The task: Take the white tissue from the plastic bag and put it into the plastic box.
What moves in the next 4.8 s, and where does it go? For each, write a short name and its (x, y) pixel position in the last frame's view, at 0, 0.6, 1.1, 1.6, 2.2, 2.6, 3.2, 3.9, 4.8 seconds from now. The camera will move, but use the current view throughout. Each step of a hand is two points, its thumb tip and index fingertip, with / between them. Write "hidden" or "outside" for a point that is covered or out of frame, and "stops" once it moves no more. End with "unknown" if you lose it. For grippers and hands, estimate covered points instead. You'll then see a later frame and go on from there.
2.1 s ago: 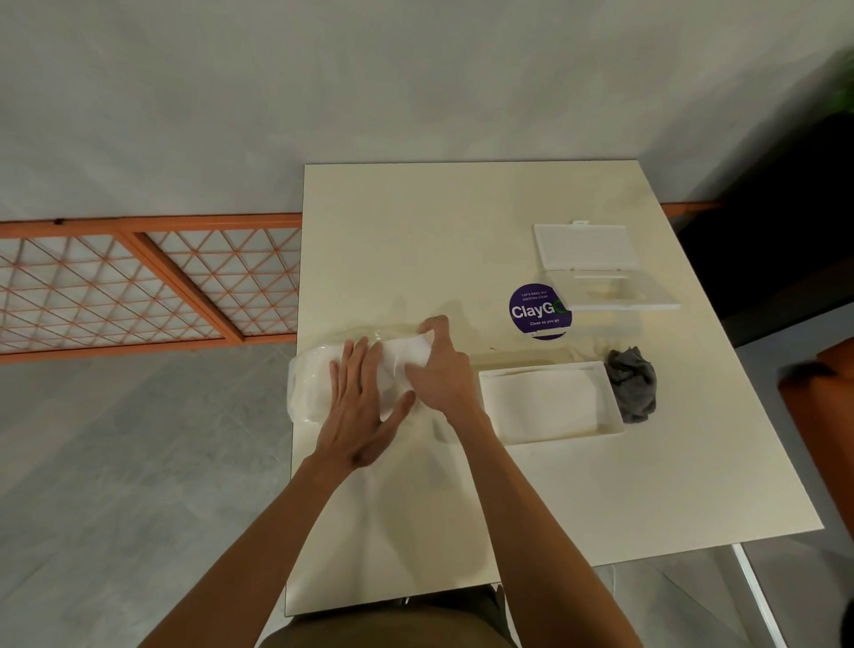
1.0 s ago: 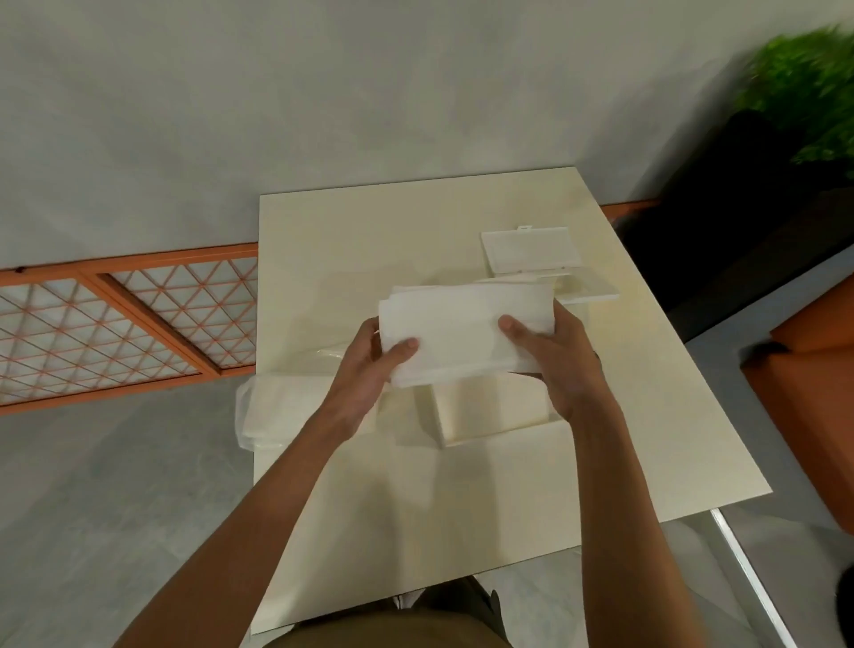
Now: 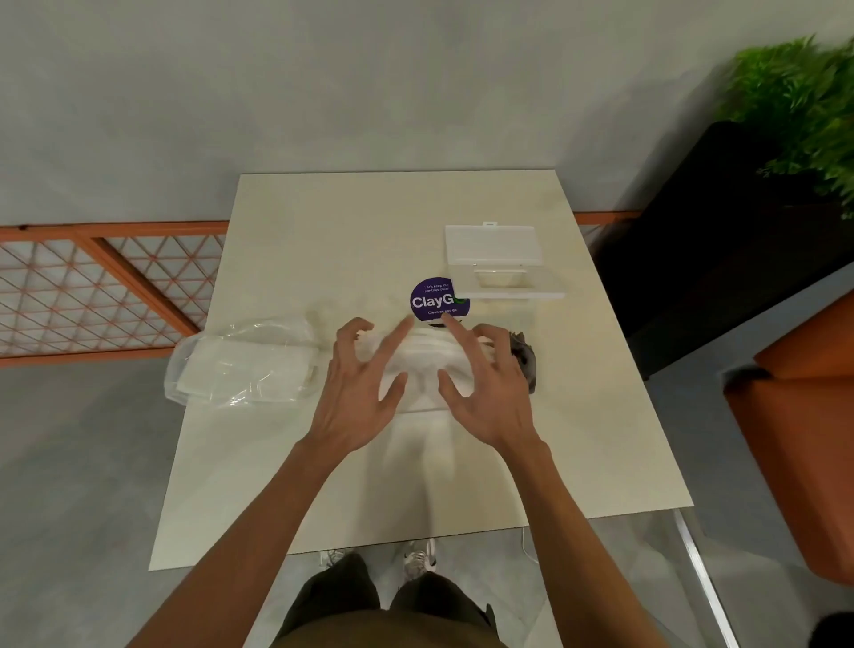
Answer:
thick stack of white tissues: (424, 361) (421, 362) (422, 361) (426, 362) (429, 348) (433, 359) (423, 375) (435, 375) (434, 371)
left hand: (401, 374)/(402, 318) (381, 337)/(385, 339) (393, 343)/(404, 339) (402, 370)/(399, 357) (383, 359)/(383, 336) (388, 358)/(355, 324) (373, 374)/(360, 342) (405, 384)/(397, 339) (408, 374)/(400, 348)
right hand: (444, 373)/(454, 318) (456, 337)/(452, 335) (449, 343)/(442, 341) (444, 337)/(441, 334) (464, 367)/(474, 340) (476, 353)/(502, 332) (466, 369)/(488, 353) (488, 362)/(496, 357) (475, 368)/(472, 350)

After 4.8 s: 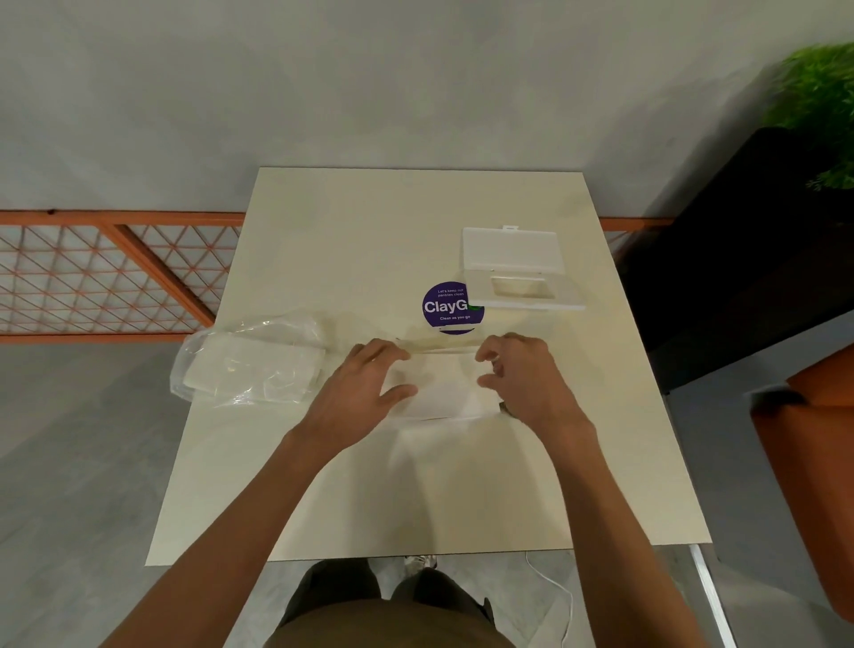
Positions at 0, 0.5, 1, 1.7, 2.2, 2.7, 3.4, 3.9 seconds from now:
thick stack of white tissues: (440, 385) (429, 386) (439, 384) (442, 382) (432, 387) (430, 391) (408, 381) (408, 381)
left hand: (414, 386)/(407, 357) (370, 403)/(390, 356) (439, 398)/(447, 363) (428, 403)/(435, 365) (372, 402)/(382, 363) (414, 400)/(421, 367) (350, 373)/(352, 358) (283, 377)/(275, 373)
right hand: (485, 381)/(482, 363) (471, 398)/(463, 364) (496, 391)/(494, 381) (494, 387)/(481, 372) (495, 383)/(480, 359) (466, 393)/(441, 374) (420, 375)/(409, 355) (313, 385)/(312, 379)

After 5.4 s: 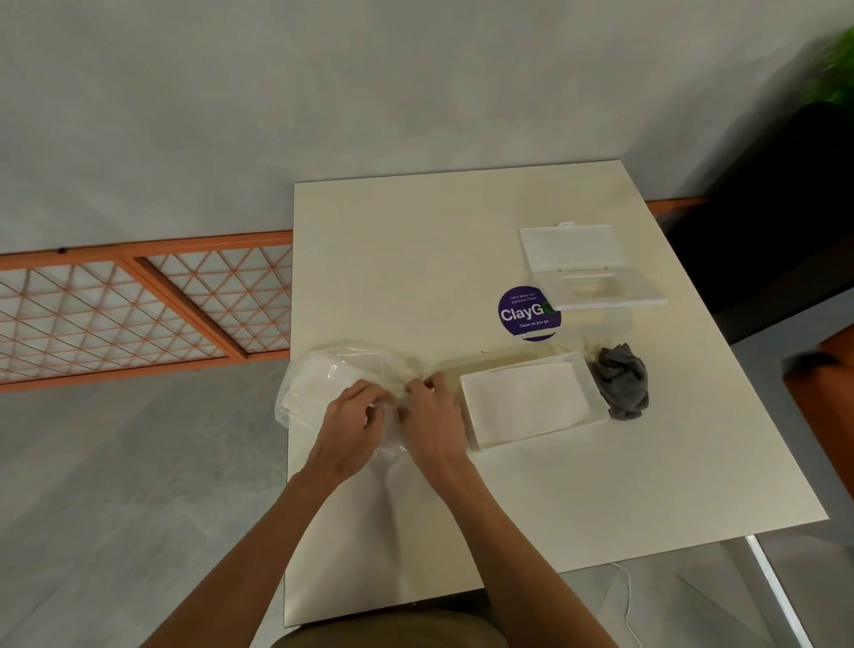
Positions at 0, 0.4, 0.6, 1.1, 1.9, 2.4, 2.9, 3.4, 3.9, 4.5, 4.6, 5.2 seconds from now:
thin stack of white tissues: hidden hidden hidden hidden hidden hidden (367, 373) (387, 375) (426, 373) (443, 364) (442, 362) (534, 346)
clear plastic bag of tissues: (344, 391) (347, 392) (349, 389) (360, 384) (354, 369) (355, 371) (350, 372) (354, 374) (346, 382) (342, 389) stops
left hand: (371, 405)/(390, 402) (376, 402)/(391, 401) (391, 396)/(387, 408) (418, 434)/(390, 423) (393, 390)/(387, 393) (394, 399)/(392, 391) (400, 390)/(398, 387) (394, 390)/(386, 386) (407, 415)/(399, 354) (403, 410)/(384, 352) (403, 409)/(385, 352) (444, 409)/(402, 346)
right hand: (401, 403)/(408, 396) (410, 406)/(413, 406) (413, 390)/(414, 391) (430, 359)/(431, 370) (427, 357)/(420, 403) (413, 398)/(417, 393) (416, 391)/(421, 406) (419, 370)/(421, 367) (466, 363)/(472, 338) (468, 362)/(490, 369) (468, 363)/(473, 375) (569, 343)/(575, 338)

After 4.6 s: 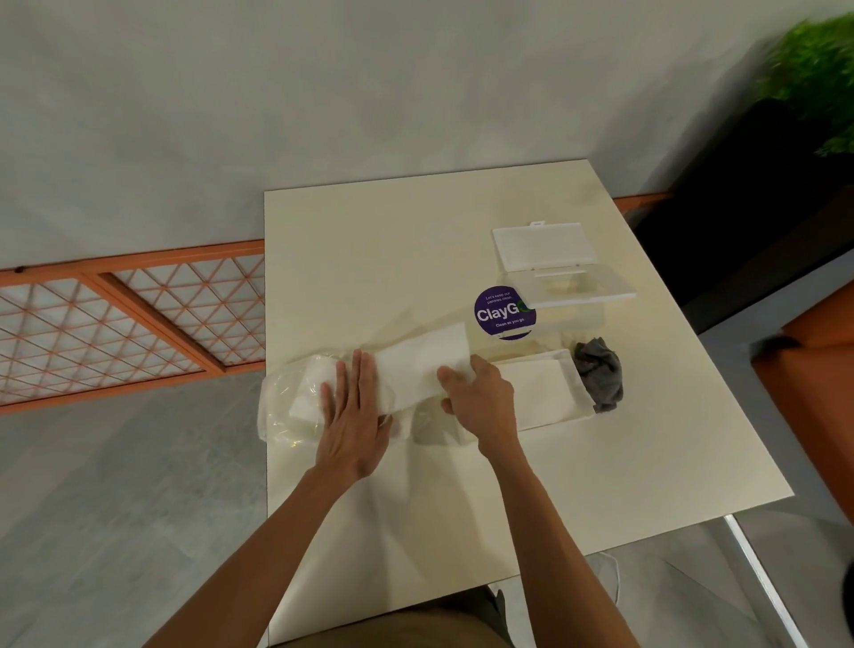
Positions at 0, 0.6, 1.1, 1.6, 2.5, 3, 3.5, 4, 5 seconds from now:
thin stack of white tissues: (419, 366) (507, 346) (579, 328) (559, 358) (517, 384) (523, 368) (519, 386) (511, 394) (527, 393)
clear plastic bag of tissues: (320, 398) (321, 398) (345, 403) stops
left hand: (383, 415)/(362, 359) (423, 412)/(378, 352) (488, 352)/(489, 363) (520, 356)/(499, 351) (468, 381)/(464, 399) (476, 370)/(470, 394) (474, 395)/(469, 387) (469, 406)/(471, 391) (515, 430)/(521, 387)
right hand: (445, 365)/(451, 377) (542, 341)/(547, 336) (625, 340)/(615, 327) (597, 382)/(590, 362) (570, 368)/(590, 368) (583, 372)/(583, 357) (567, 385)/(568, 378) (561, 406)/(566, 376) (577, 405)/(539, 364)

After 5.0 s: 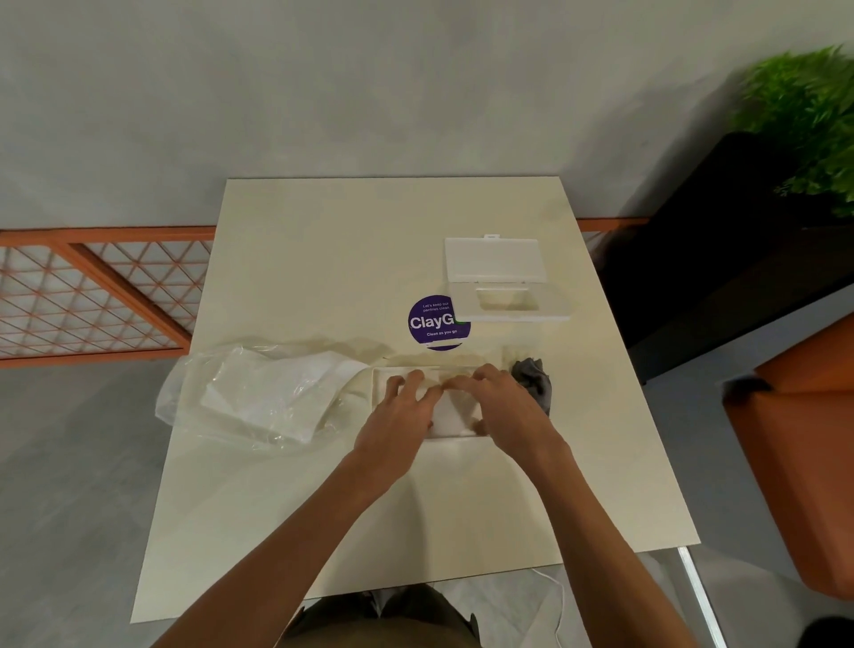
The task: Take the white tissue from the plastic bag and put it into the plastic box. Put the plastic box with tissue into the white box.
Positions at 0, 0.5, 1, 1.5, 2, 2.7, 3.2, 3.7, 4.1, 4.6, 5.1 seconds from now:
white plastic box lid with hinged flap: (499, 281) (499, 281) (499, 281) (499, 281) (499, 281) (500, 282) (467, 303) (433, 360) stops
left hand: (415, 441)/(428, 398) (405, 415)/(429, 382) (401, 439)/(421, 392) (415, 416)/(424, 384) (444, 301)/(443, 304) (452, 298)/(452, 302) (405, 332)/(405, 325) (363, 401)/(367, 388) (363, 406)/(369, 408) (368, 400)/(373, 401) (367, 390)/(372, 392)
right hand: (481, 423)/(447, 378) (483, 425)/(449, 378) (490, 417)/(452, 381) (492, 414)/(465, 379) (546, 291)/(544, 288) (554, 295)/(551, 303) (536, 324)/(535, 320) (496, 386)/(493, 390) (494, 388)/(492, 383) (504, 389)/(497, 386) (504, 383)/(500, 379)

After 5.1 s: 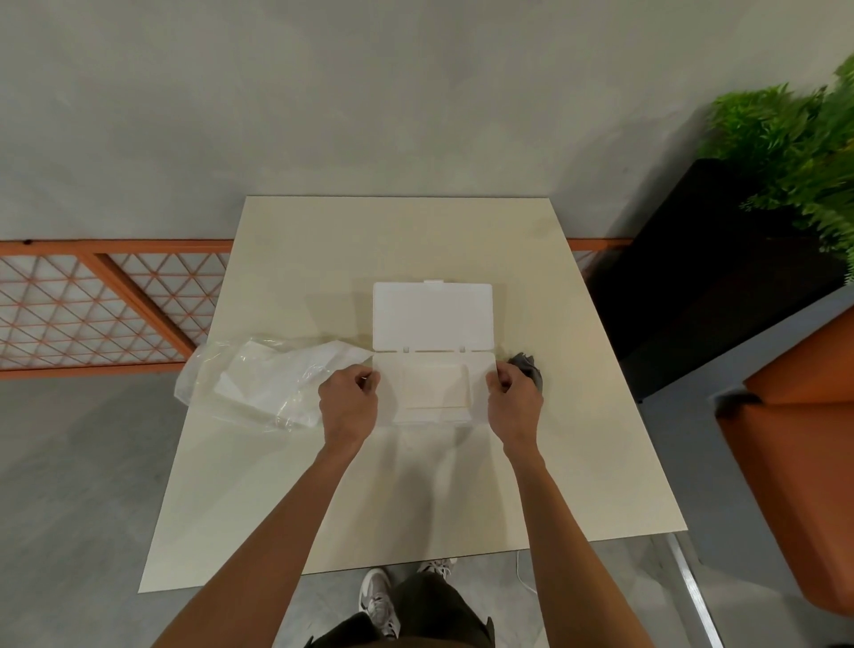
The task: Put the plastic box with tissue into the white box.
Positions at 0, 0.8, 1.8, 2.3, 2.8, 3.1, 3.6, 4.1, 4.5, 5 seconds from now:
left hand: (371, 376)/(375, 379) (372, 382)/(374, 378) (374, 358)/(373, 373) (382, 369)/(367, 368) (414, 406)/(414, 395) (399, 406)/(409, 406) (410, 388)/(405, 382) (408, 377)/(406, 376) (416, 389)/(412, 374) (409, 388)/(407, 393)
right hand: (498, 373)/(494, 371) (494, 382)/(493, 372) (498, 363)/(492, 377) (502, 368)/(505, 375) (446, 401)/(448, 382) (444, 399)/(445, 383) (437, 395)/(438, 377) (434, 380)/(442, 378) (446, 378)/(444, 379) (449, 395)/(451, 393)

